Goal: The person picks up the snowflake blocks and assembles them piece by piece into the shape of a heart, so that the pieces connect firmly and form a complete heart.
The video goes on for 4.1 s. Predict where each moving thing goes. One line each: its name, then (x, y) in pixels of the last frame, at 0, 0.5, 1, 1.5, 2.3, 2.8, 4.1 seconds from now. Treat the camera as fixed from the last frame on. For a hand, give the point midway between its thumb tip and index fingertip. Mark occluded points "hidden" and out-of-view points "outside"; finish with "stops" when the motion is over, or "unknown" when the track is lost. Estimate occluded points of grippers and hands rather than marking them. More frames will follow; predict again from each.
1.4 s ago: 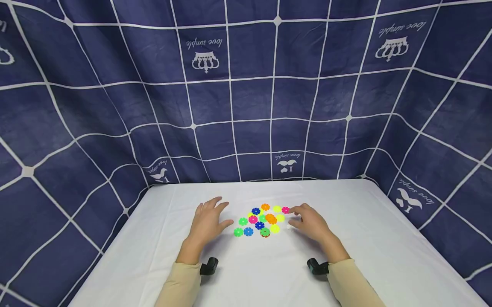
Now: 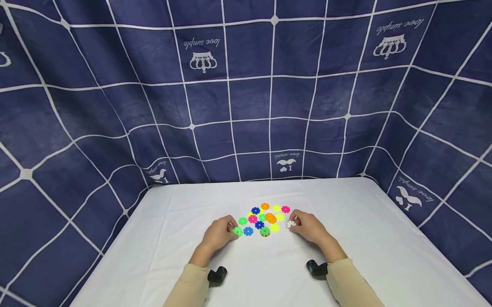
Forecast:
green snowflake block: (238, 231) (241, 222) (245, 202) (262, 192) (263, 196) stops
white snowflake block: (291, 224) (293, 213) (286, 199) (275, 188) (272, 192) (270, 192) (267, 194)
left hand: (233, 235) (236, 227) (244, 203) (257, 192) (260, 195) stops
right hand: (289, 228) (289, 218) (282, 198) (273, 187) (269, 191) (267, 193) (265, 195)

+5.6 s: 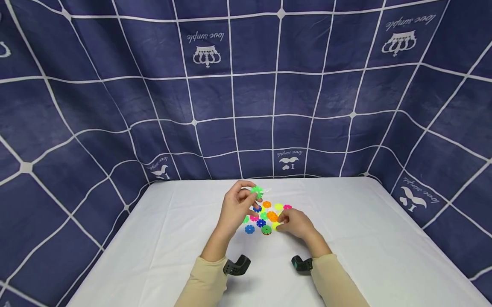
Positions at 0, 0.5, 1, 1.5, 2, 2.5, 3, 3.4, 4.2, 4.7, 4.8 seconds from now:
green snowflake block: (257, 192) (257, 192) (261, 196) (263, 197) (267, 202) (269, 202) (269, 202) (268, 203) (261, 193) stops
yellow snowflake block: (276, 226) (277, 225) (281, 208) (278, 197) (281, 191) (276, 194) (273, 194) (271, 197) (260, 187) stops
left hand: (255, 191) (256, 192) (260, 196) (261, 201) (265, 202) (266, 201) (267, 201) (266, 203) (258, 195) stops
right hand: (276, 229) (277, 229) (278, 209) (278, 197) (280, 193) (273, 195) (271, 196) (269, 198) (271, 192) (269, 196) (269, 197)

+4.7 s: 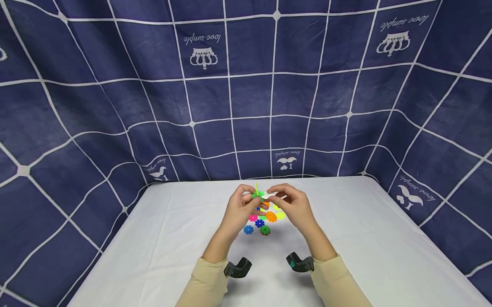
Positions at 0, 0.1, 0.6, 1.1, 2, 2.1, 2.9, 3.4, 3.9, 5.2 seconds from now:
yellow snowflake block: (257, 188) (256, 188) (252, 194) (250, 196) stops
green snowflake block: (265, 229) (265, 229) (265, 229) (265, 229) (265, 230) (265, 230) (268, 224) (276, 199) (276, 194) (269, 192)
right hand: (267, 196) (267, 197) (266, 195) (267, 206) (262, 234) (262, 234) (267, 227) (273, 200) (274, 194) (265, 194)

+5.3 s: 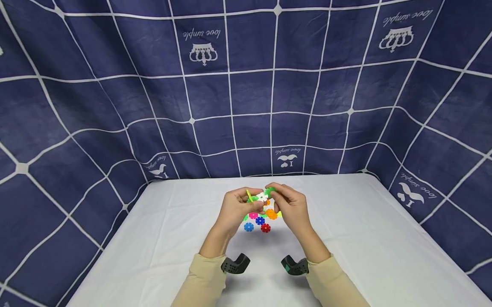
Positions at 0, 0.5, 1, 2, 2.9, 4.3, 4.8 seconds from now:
green snowflake block: (254, 198) (253, 199) (254, 200) (258, 205) (256, 208) stops
yellow snowflake block: (250, 196) (249, 196) (250, 197) (248, 203) (243, 201) stops
green snowflake block: (270, 191) (269, 191) (269, 192) (263, 191) (258, 188) stops
red snowflake block: (266, 228) (266, 228) (266, 228) (266, 228) (266, 228) (266, 219) (271, 191)
right hand: (265, 192) (265, 193) (265, 193) (271, 190) (264, 225) (263, 222) (269, 195)

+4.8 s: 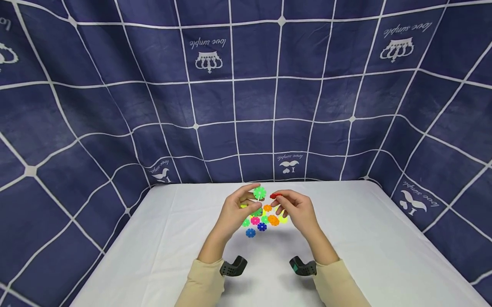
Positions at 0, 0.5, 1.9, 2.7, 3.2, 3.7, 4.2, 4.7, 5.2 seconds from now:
right hand: (272, 200) (271, 198) (269, 205) (268, 207) (270, 203) (271, 200) (277, 201) (274, 215) (271, 220)

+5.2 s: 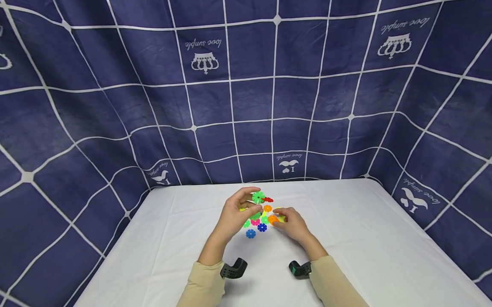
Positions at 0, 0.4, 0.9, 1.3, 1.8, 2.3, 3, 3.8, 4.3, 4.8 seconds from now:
orange snowflake block: (272, 219) (273, 220) (274, 223) (276, 222) (278, 210) (278, 199) (273, 201) stops
right hand: (271, 220) (271, 224) (273, 227) (274, 225) (277, 210) (277, 199) (271, 201) stops

